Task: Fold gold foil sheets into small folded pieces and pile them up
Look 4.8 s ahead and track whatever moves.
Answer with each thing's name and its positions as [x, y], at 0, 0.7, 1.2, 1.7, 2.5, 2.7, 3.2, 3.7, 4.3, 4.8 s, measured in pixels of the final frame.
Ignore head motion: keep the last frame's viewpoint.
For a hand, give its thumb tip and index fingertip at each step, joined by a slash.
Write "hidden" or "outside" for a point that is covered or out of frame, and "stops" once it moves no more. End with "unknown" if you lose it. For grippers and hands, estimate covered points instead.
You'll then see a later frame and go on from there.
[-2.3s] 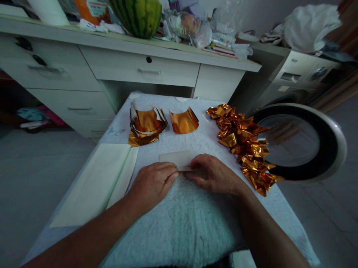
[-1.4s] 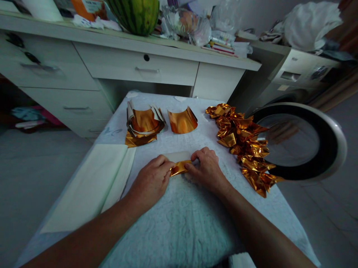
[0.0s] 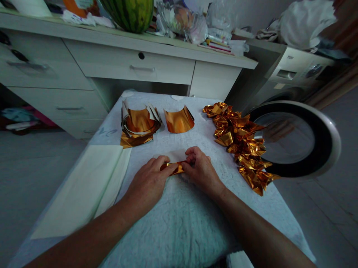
left hand: [165, 172]/[179, 167] [164, 172]/[178, 168] [164, 172]/[177, 168] [164, 173]/[176, 168] [164, 170]/[174, 167] [164, 170]/[174, 166] [163, 171]/[174, 168] [163, 173]/[173, 169] [164, 170]/[174, 169] [158, 168]/[171, 163]
right hand: [184, 163]/[185, 156] [184, 162]/[185, 155] [183, 162]/[185, 155] [184, 163]/[187, 157] [185, 162]/[187, 156] [185, 161]/[187, 156] [185, 162]/[187, 155] [185, 161]/[185, 161] [176, 167]/[181, 165] [176, 167]/[181, 164]

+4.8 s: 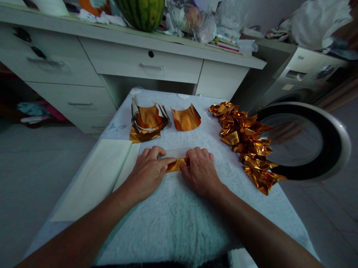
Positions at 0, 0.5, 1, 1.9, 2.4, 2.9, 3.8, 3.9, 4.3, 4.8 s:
left hand: [165, 164]/[177, 159] [170, 168]/[176, 159] [168, 169]/[176, 160] [176, 167]/[172, 169] [158, 166]/[165, 161] [174, 168]/[177, 166] [173, 164]/[178, 155] [173, 167]/[178, 157] [173, 175]/[178, 170] [175, 172]/[177, 175]
right hand: [182, 164]/[187, 161] [177, 165]/[187, 160] [194, 164]/[200, 155] [186, 164]/[183, 165] [187, 168]/[184, 165] [185, 165]/[182, 166] [189, 165]/[185, 166] [188, 166]/[183, 170] [187, 173]/[181, 175] [186, 174]/[187, 174]

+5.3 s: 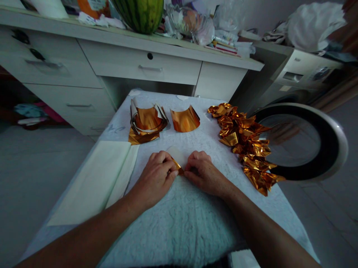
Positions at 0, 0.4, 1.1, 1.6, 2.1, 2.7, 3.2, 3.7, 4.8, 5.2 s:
left hand: [176, 170]/[176, 176] [173, 170]/[174, 174] [174, 169]/[175, 172] [172, 170]/[182, 169] [177, 170]/[182, 170] [177, 171]/[181, 170] [178, 172]/[181, 170] [175, 171]/[178, 170] [168, 173]/[178, 167] [162, 164]/[170, 153]
right hand: [186, 173]/[187, 175] [185, 171]/[186, 175] [186, 171]/[186, 170] [190, 174]/[183, 165] [183, 173]/[183, 159] [189, 172]/[182, 154] [182, 167]/[185, 145] [178, 169]/[183, 146] [191, 172]/[187, 145] [181, 171]/[184, 148]

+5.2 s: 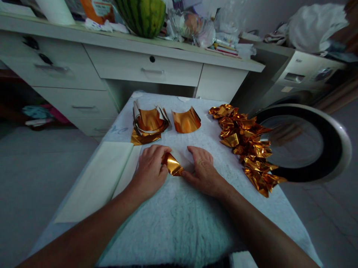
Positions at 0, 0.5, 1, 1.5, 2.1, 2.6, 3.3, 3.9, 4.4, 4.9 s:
gold foil sheet with white backing: [174, 165] [175, 163] [180, 161] [179, 155] [185, 161] [187, 170] [182, 173] stops
left hand: [164, 165]/[171, 153] [165, 158]/[169, 144] [170, 160]/[174, 146] [169, 157]/[165, 146] [168, 168]/[179, 150] [179, 180]/[181, 183] [179, 180]/[179, 181] [175, 178]/[176, 180] [177, 175]/[175, 179] [177, 173]/[176, 179]
right hand: [182, 172]/[185, 149] [182, 174]/[184, 156] [191, 165]/[191, 162] [194, 161]/[197, 143] [194, 156]/[199, 153] [193, 164]/[193, 160] [191, 182]/[187, 178] [185, 178]/[187, 180] [184, 175]/[186, 177] [187, 173]/[187, 177]

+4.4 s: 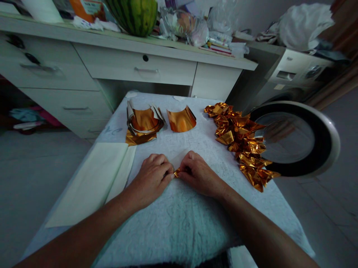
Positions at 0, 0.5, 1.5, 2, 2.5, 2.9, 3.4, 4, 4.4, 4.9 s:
left hand: [173, 174]/[172, 178] [173, 172]/[172, 178] [172, 172]/[171, 176] [171, 173]/[178, 172] stops
right hand: [180, 173]/[182, 175] [183, 171]/[184, 176] [182, 171]/[182, 174] [180, 170]/[180, 168] [186, 174]/[179, 166] [194, 178]/[189, 176] [187, 177]/[187, 180] [186, 175]/[184, 179] [187, 174]/[183, 178] [188, 176]/[183, 173]

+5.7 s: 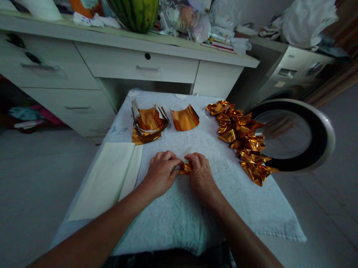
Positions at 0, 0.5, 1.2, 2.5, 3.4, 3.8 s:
gold foil sheet with white backing: [186, 164] [187, 164] [188, 163] [186, 164] [180, 161] [181, 153]
left hand: [178, 169]/[184, 168] [175, 170]/[184, 168] [182, 171]/[185, 169] [179, 171]/[179, 157] [171, 152]/[168, 140] [177, 157]/[175, 147]
right hand: [193, 171]/[183, 158] [189, 170]/[189, 157] [200, 164]/[197, 159] [193, 165]/[193, 152] [188, 172]/[187, 158] [184, 164]/[186, 147]

